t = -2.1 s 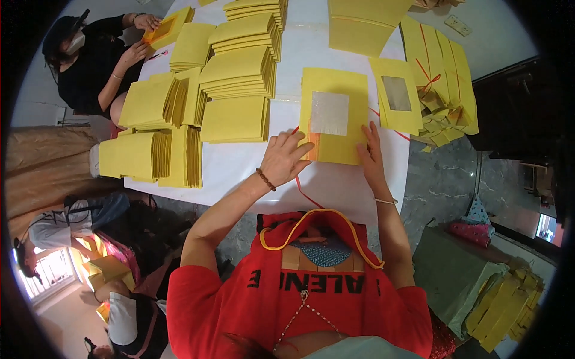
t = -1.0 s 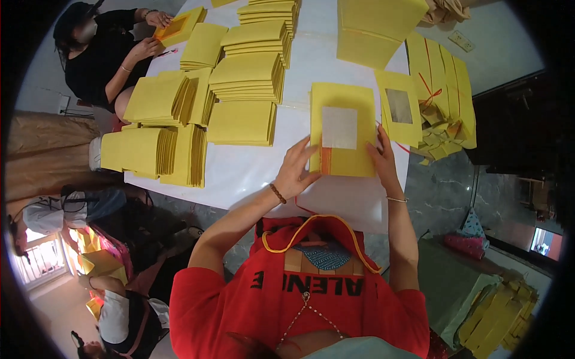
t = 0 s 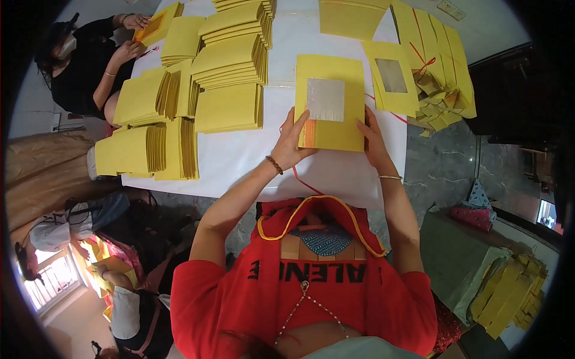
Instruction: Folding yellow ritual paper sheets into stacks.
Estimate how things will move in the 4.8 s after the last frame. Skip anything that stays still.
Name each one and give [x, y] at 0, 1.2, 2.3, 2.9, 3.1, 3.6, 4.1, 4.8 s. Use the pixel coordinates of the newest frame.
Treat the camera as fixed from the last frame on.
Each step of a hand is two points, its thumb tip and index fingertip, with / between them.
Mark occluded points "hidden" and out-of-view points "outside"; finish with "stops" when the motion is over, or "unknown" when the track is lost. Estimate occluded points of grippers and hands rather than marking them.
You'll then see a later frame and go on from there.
left hand: [316, 152]/[307, 111] [299, 129]/[297, 127] [298, 119]/[297, 121] [290, 120]/[301, 107] [291, 118]/[302, 107] [296, 126]/[298, 122] [295, 109]/[294, 118] [299, 120]/[285, 98]
right hand: [357, 121]/[359, 105] [362, 126]/[346, 125] [363, 126]/[347, 122] [352, 133]/[346, 115] [359, 123]/[349, 109] [351, 134]/[348, 123] [349, 114]/[354, 100] [348, 110]/[351, 100]

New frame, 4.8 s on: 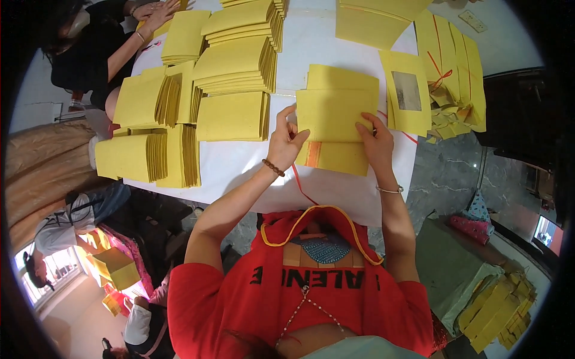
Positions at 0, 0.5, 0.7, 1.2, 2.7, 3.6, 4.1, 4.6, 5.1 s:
yellow foil-patched paper bundle: [335, 116] [336, 115] [335, 114] [335, 111] [334, 118] [233, 115] [235, 114] [235, 114] [228, 118]
left hand: [307, 134]/[293, 108] [343, 158]/[351, 128] [345, 159]/[350, 128] [323, 133]/[331, 118] [332, 135]/[339, 114] [228, 132]/[239, 109] [247, 140]/[244, 112] [240, 138]/[245, 111] [283, 153]/[286, 124]
right hand: [359, 126]/[363, 115] [358, 125]/[363, 115] [357, 128]/[361, 118] [329, 131]/[335, 103] [366, 111]/[374, 89] [351, 142]/[355, 124] stops

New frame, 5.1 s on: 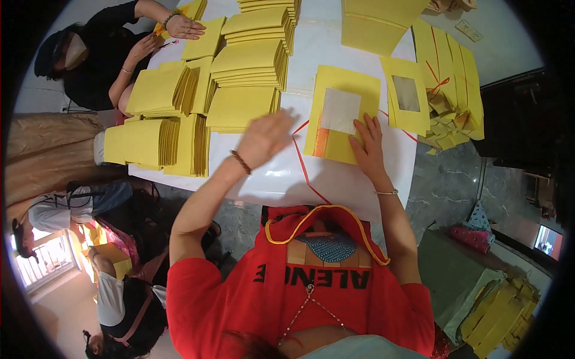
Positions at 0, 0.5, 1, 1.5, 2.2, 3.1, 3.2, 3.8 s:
left hand: [290, 146]/[294, 117] [314, 163]/[322, 131] [324, 164]/[316, 121] [319, 157]/[325, 146] [320, 137]/[317, 137] [317, 133]/[316, 136] [318, 133]/[317, 135] [317, 150]/[340, 140]
right hand: [352, 140]/[356, 123] [376, 128]/[382, 112] [370, 124]/[375, 113] [361, 141]/[355, 135] [381, 131]/[357, 132] [359, 154]/[358, 133] [358, 153]/[358, 132] [359, 143]/[356, 133]

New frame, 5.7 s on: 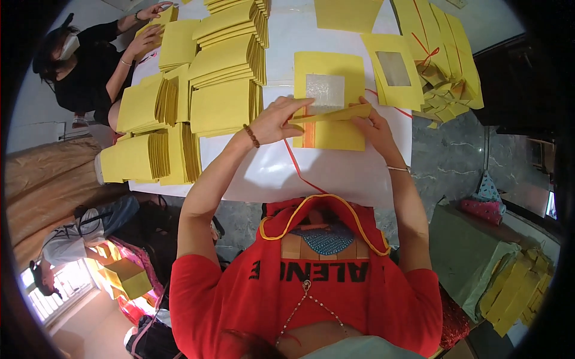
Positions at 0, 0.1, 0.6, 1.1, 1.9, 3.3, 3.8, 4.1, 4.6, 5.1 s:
yellow foil-patched paper bundle: [330, 90] [329, 92] [330, 96] [329, 117] [327, 109] [327, 106] [328, 106] [328, 106] [326, 107] [303, 102]
left hand: [299, 127]/[311, 103] [292, 121]/[306, 97] [296, 117]/[310, 100] [299, 144]/[309, 131] [303, 111]/[301, 107] [333, 142]/[338, 118] [312, 125]/[314, 92] [322, 139]/[314, 102] [321, 134]/[323, 103] [305, 110]/[313, 90]
right hand: [354, 121]/[353, 104] [353, 124]/[352, 103] [351, 129]/[345, 112] [352, 148]/[348, 140] [351, 118]/[353, 107] [319, 122]/[320, 98] [311, 125]/[319, 100] [314, 128]/[321, 101] [339, 121]/[349, 95] [375, 118]/[396, 97]

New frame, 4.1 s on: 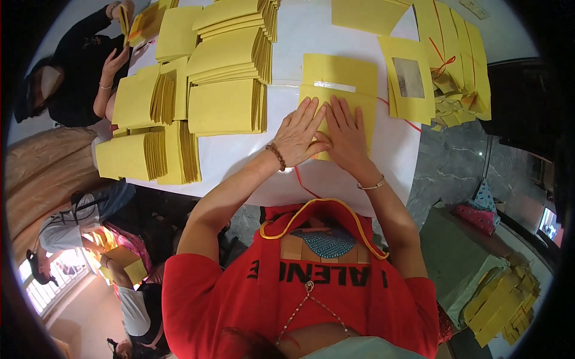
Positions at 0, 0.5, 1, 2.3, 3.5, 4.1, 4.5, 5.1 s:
yellow foil-patched paper bundle: [336, 113] [334, 113] [313, 111] [227, 103] [222, 106] stops
left hand: [327, 146]/[322, 107] [326, 140]/[331, 109] [312, 119]/[323, 99] [236, 122]/[230, 98] [307, 154]/[314, 136] [307, 134]/[304, 132] [305, 130]/[303, 130] [300, 126]/[313, 110]
right hand: [319, 134]/[329, 106] [346, 128]/[359, 101] [384, 132]/[409, 112] [354, 140]/[359, 121] [352, 140]/[351, 127] [384, 129]/[359, 125] [379, 128]/[363, 118] [365, 132]/[364, 116]

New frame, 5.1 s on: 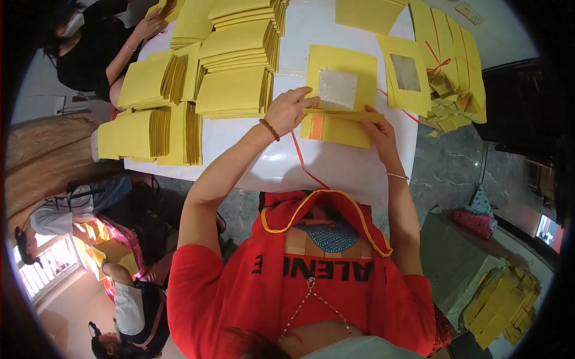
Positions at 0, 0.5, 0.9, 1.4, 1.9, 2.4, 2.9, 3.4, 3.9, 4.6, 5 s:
yellow foil-patched paper bundle: [341, 87] [337, 117] [336, 102] [336, 102] [337, 101] [334, 103] [334, 103] [336, 105] [335, 105] [337, 96] [236, 84]
left hand: [304, 113]/[317, 98] [299, 135]/[314, 128] [309, 107]/[311, 107] [305, 105]/[305, 111] [306, 104]/[300, 94] [340, 144]/[349, 114] [336, 147]/[339, 122] [316, 114]/[322, 92] [318, 119]/[321, 93] [332, 113]/[342, 97] [229, 99]/[237, 78]
right hand: [366, 122]/[364, 108] [363, 149]/[359, 135] [362, 115]/[367, 105] [358, 112]/[361, 102] [358, 109]/[362, 100] [357, 110]/[361, 101] [336, 115]/[338, 93] [326, 113]/[328, 93] [335, 121]/[351, 88] [381, 89]/[383, 77] [380, 115]/[384, 101]

